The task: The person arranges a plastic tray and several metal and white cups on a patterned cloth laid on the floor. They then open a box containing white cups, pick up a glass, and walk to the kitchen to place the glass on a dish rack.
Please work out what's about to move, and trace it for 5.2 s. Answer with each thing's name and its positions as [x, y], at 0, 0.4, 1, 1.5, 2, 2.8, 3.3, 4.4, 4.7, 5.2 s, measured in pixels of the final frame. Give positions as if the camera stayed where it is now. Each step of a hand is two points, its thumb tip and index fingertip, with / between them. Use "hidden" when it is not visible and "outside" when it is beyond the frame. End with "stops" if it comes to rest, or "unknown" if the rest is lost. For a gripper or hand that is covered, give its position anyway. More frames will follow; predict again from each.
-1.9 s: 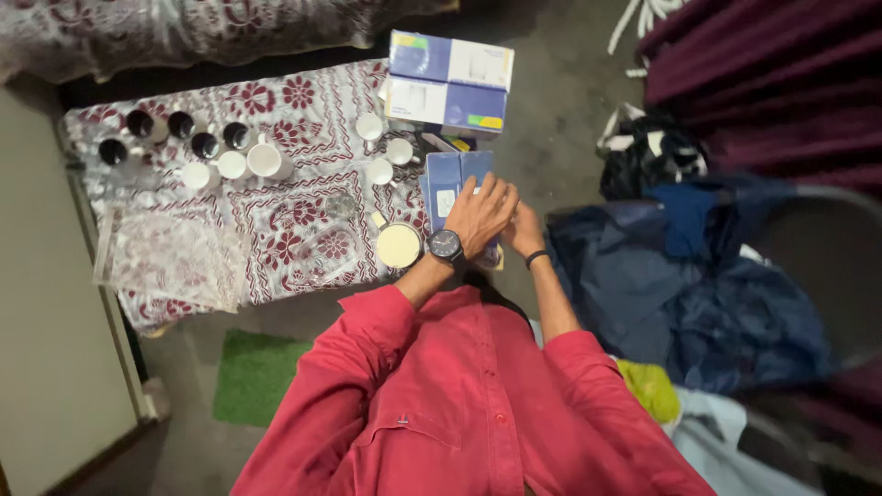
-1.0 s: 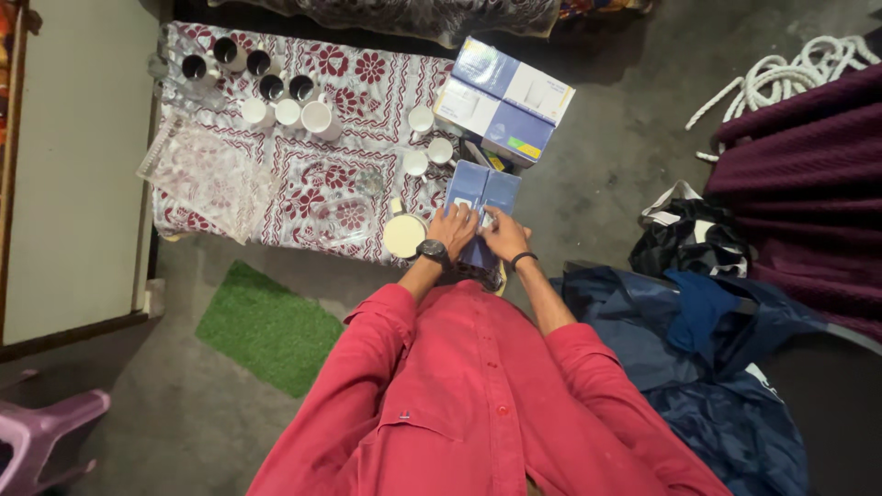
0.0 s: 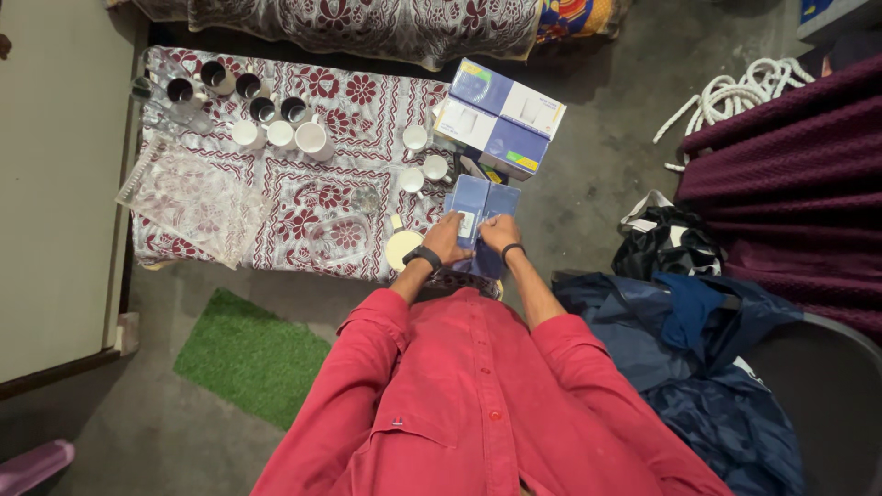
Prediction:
left hand: [473, 252]/[462, 211] [456, 235]/[431, 206] [430, 237]/[440, 211] [437, 250]/[450, 232] [443, 256]/[450, 229] [452, 278]/[449, 227] [443, 275]/[452, 230] [443, 273]/[455, 230] [440, 272]/[454, 230] [433, 266]/[458, 239]
right hand: [479, 222]/[483, 228] [463, 225]/[462, 217] [499, 246]/[513, 239] [525, 265]/[531, 247] [509, 259]/[515, 244] [491, 289]/[522, 249] [487, 291]/[517, 248] [492, 282]/[509, 263] [496, 281]/[509, 263] [491, 315]/[518, 251]

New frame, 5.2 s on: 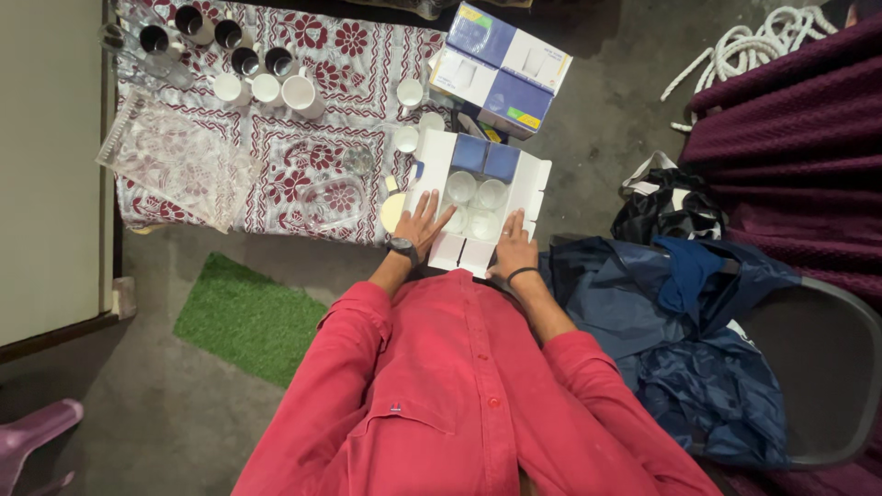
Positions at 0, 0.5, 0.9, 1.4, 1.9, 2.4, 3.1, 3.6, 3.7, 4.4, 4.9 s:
left hand: [428, 230]/[454, 202] [443, 269]/[455, 195] [439, 275]/[462, 202] [437, 269]/[460, 199] [462, 232]/[450, 187] [442, 211]/[442, 197] [412, 232]/[411, 190] [351, 267]/[335, 224] [332, 276]/[312, 234] [225, 263]/[194, 224] [126, 241]/[90, 207]
right hand: [488, 279]/[515, 213] [478, 282]/[512, 215] [469, 272]/[479, 229] [462, 277]/[463, 255] [467, 236]/[475, 230] [470, 223]/[478, 202] [428, 229]/[443, 206] [373, 259]/[384, 235] [357, 266]/[368, 242] [249, 252]/[263, 224] [153, 235]/[164, 203]

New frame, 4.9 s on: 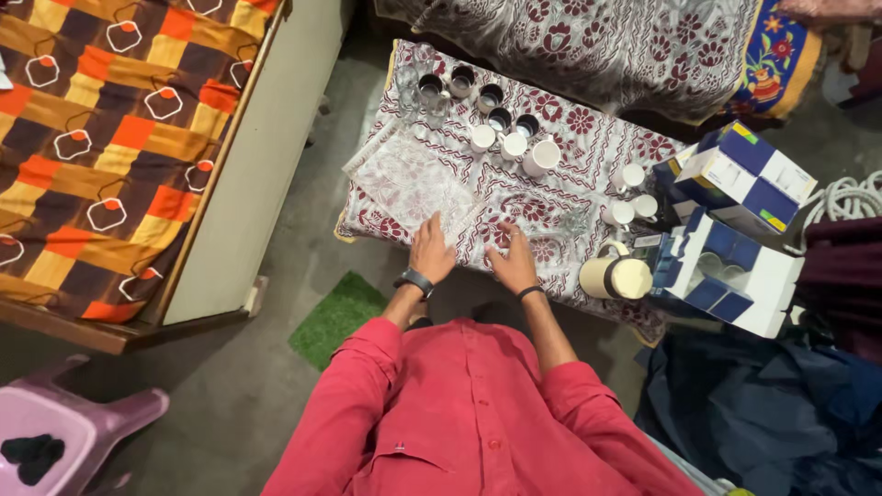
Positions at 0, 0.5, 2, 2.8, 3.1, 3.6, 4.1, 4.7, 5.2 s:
large clear plastic tray: [411, 186] [411, 186] [428, 205] [448, 203] [437, 199] [436, 204] [431, 205] stops
clear drinking glass: [575, 220] [575, 220] [575, 220] [575, 220] [572, 222] [573, 225] [522, 198] [419, 152] [415, 150]
left hand: [450, 248]/[435, 213] [426, 211]/[409, 177] [379, 197]/[364, 201] [420, 185]/[408, 168] [455, 199]/[444, 178] [453, 211]/[444, 191] [430, 201]/[421, 181] [357, 199]/[346, 183] [340, 190]/[333, 176]
right hand: [488, 249]/[504, 224] [482, 227]/[492, 219] [477, 202]/[481, 205] [499, 197]/[514, 191] [558, 216]/[581, 210] [562, 212]/[593, 202] [513, 189]/[538, 174] [409, 147]/[428, 122] [399, 143]/[421, 123]

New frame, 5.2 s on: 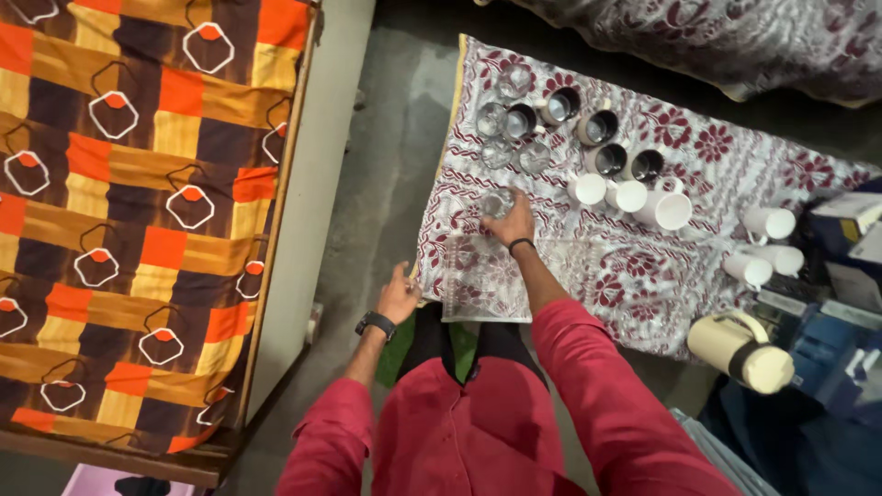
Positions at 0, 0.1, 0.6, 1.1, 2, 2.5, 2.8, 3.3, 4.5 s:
clear drinking glass: [496, 204] [499, 208] [523, 273] [555, 322] [579, 412] outside outside outside outside
left hand: [418, 288]/[405, 264] [425, 284]/[412, 259] [500, 267]/[508, 260] [561, 340]/[562, 338] [605, 442]/[590, 446] outside outside outside outside
right hand: [485, 220]/[512, 188] [487, 221]/[517, 190] [516, 314]/[553, 267] [559, 386]/[594, 349] [572, 466]/[614, 453] outside outside outside outside

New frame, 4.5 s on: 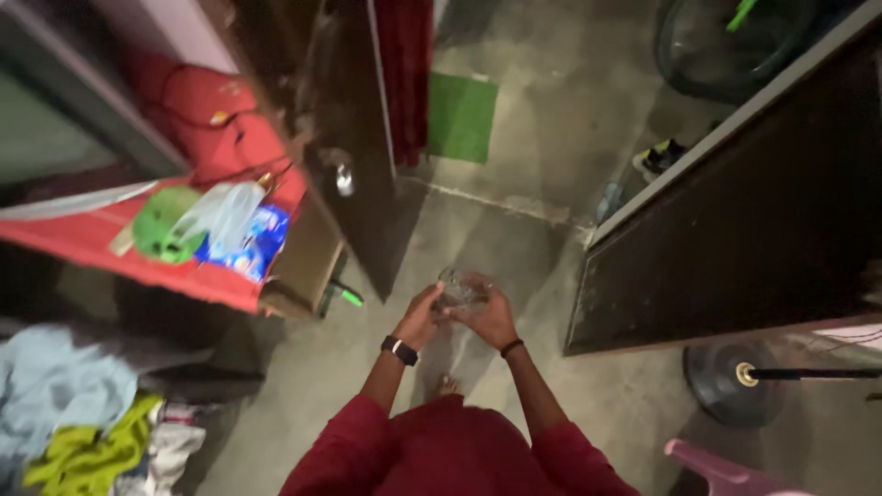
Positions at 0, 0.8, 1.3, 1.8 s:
clear drinking glass: [463, 291] [561, 55] outside outside
left hand: [439, 283]/[451, 288] [542, 54]/[537, 55] outside outside
right hand: [449, 311]/[466, 276] [544, 64]/[573, 47] outside outside

